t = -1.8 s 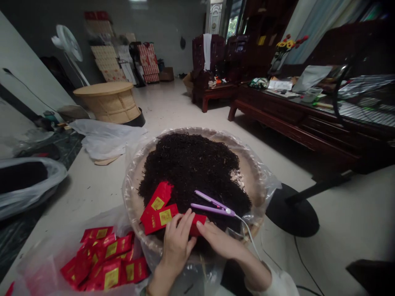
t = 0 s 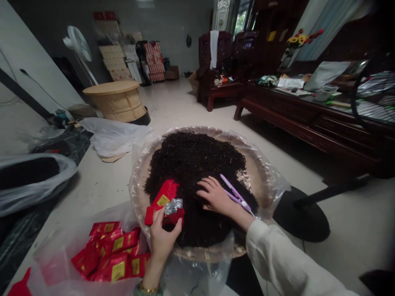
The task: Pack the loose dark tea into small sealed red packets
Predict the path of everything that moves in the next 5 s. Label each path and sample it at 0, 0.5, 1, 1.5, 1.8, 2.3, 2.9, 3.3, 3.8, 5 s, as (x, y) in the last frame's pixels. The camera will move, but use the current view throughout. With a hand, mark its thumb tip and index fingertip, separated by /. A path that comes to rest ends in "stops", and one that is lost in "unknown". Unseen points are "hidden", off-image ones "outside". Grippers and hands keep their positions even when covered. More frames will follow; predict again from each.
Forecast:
red foil tea packet with gold label: (173, 213) (178, 213) (186, 215) (192, 216) (184, 214) (183, 214) (195, 216) (197, 216) (194, 219) (188, 221)
left hand: (178, 216)/(169, 207) (183, 216)/(174, 206) (187, 218)/(181, 205) (191, 219)/(186, 204) (186, 218)/(179, 204) (185, 217)/(178, 204) (194, 219)/(190, 203) (198, 218)/(193, 201) (198, 217)/(190, 201) (191, 217)/(184, 204)
right hand: (202, 208)/(196, 196) (196, 211)/(193, 204) (213, 185)/(208, 184) (218, 185)/(209, 186) (191, 214)/(188, 200) (197, 207)/(195, 202) (226, 183)/(217, 184) (224, 182)/(202, 184) (206, 214)/(200, 202) (208, 209)/(202, 209)

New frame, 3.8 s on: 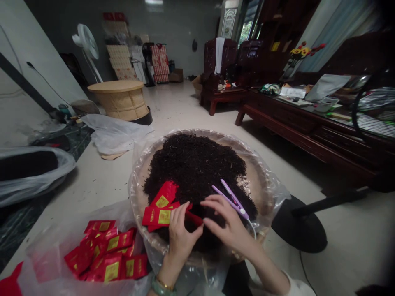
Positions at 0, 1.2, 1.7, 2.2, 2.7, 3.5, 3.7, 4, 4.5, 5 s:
red foil tea packet with gold label: (193, 221) (186, 223) (191, 220) (190, 220) (193, 220) (200, 226) (197, 221) (197, 225) (196, 234) (198, 238)
left hand: (197, 220)/(189, 203) (190, 219)/(183, 205) (193, 218)/(187, 202) (193, 217)/(186, 202) (197, 223)/(189, 204) (199, 248)/(200, 234) (200, 241)/(199, 227) (203, 242)/(201, 222) (195, 221)/(193, 218) (207, 234)/(201, 221)
right hand: (206, 217)/(200, 205) (207, 212)/(200, 212) (199, 208)/(192, 202) (208, 202)/(203, 199) (199, 215)/(200, 219) (208, 209)/(215, 221) (207, 210)/(209, 201) (204, 216)/(208, 222) (201, 221)/(201, 216) (198, 222)/(198, 226)

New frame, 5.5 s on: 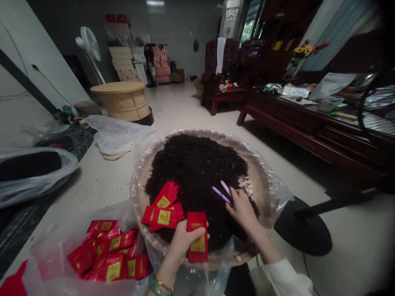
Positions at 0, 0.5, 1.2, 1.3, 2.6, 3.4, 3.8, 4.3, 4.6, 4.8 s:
red foil tea packet with gold label: (197, 237) (198, 240) (198, 246) (198, 247) (197, 246) (195, 240) (196, 245) (197, 240) (196, 253) (196, 254)
lilac heat sealer: (230, 198) (217, 215) (207, 222) (208, 223) (205, 220) (211, 211) (205, 219) (221, 210) (225, 209) (225, 209)
left hand: (206, 229)/(204, 223) (209, 232)/(206, 225) (210, 236)/(206, 232) (210, 235)/(206, 231) (199, 216)/(201, 215) (206, 231)/(201, 219) (205, 233)/(201, 219) (206, 231)/(199, 217) (198, 221)/(198, 226) (196, 220)/(201, 227)
right hand: (228, 202)/(226, 190) (217, 217)/(212, 205) (202, 226)/(208, 233) (202, 227)/(207, 232) (198, 221)/(197, 222) (204, 215)/(201, 209) (198, 220)/(198, 222) (208, 207)/(210, 202) (198, 226)/(201, 233) (199, 228)/(203, 236)

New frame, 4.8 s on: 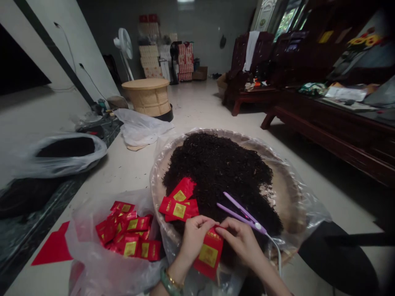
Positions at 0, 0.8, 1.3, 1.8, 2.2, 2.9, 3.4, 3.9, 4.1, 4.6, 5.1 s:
red foil tea packet with gold label: (209, 251) (159, 237) (132, 230) stops
red foil tea packet with gold label: (176, 210) (176, 210) (190, 216) (206, 219) (204, 253) (201, 245) (212, 221) (208, 218) (210, 221) stops
left hand: (213, 218)/(216, 225) (155, 203)/(153, 196) (174, 212)/(176, 202) (203, 219)/(206, 220) (213, 234)/(209, 235) (223, 239)/(214, 238) (225, 233)/(222, 216) (204, 220)/(206, 204) (206, 225)/(208, 210) (205, 230)/(214, 213) (201, 228)/(210, 213)
right hand: (215, 227)/(217, 235) (185, 246)/(178, 235) (205, 227)/(199, 218) (213, 221)/(203, 203) (207, 233)/(204, 231) (202, 241)/(199, 242) (206, 223)/(197, 223) (210, 215)/(205, 217) (207, 222)/(201, 224) (218, 212)/(201, 219) (216, 210)/(200, 222)

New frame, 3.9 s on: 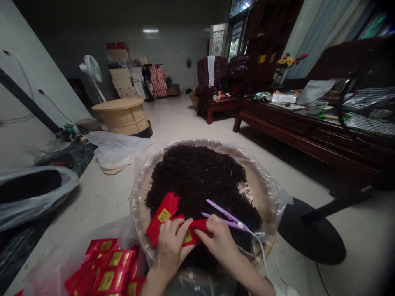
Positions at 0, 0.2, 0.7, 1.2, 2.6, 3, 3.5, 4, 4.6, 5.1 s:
red foil tea packet with gold label: (193, 232) (195, 235) (198, 240) (196, 238) (169, 220) (176, 227) (180, 233) (190, 229) (189, 225) (192, 228)
left hand: (191, 235)/(190, 218) (193, 240)/(192, 224) (195, 246)/(200, 225) (191, 245)/(197, 226) (175, 223)/(164, 211) (183, 227)/(170, 212) (183, 240)/(179, 224) (189, 235)/(187, 224) (185, 223)/(189, 223) (186, 228)/(192, 226)
right hand: (194, 229)/(191, 232) (191, 237)/(187, 241) (201, 223)/(188, 236) (199, 222)/(187, 239) (180, 247)/(178, 220) (187, 241)/(181, 221) (192, 241)/(192, 229) (212, 196)/(207, 201) (221, 196)/(210, 199) (201, 212)/(201, 209)

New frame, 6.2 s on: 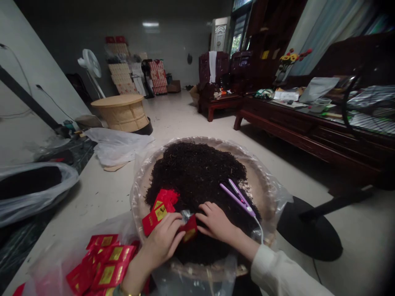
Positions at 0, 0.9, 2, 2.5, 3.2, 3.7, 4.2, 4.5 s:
red foil tea packet with gold label: (188, 225) (189, 224) (194, 228) (194, 229) (194, 234) stops
left hand: (181, 230)/(187, 227) (180, 228)/(190, 225) (190, 225)/(197, 228) (188, 226)/(194, 226) (187, 233)/(191, 234) (184, 229)/(190, 230) (182, 232)/(186, 233) (185, 233)/(189, 234)
right hand: (197, 227)/(196, 217) (204, 239)/(200, 227) (211, 183)/(196, 189) (195, 227)/(189, 220) (200, 227)/(198, 230) (211, 246)/(201, 241) (210, 237)/(199, 229) (211, 224)/(203, 215)

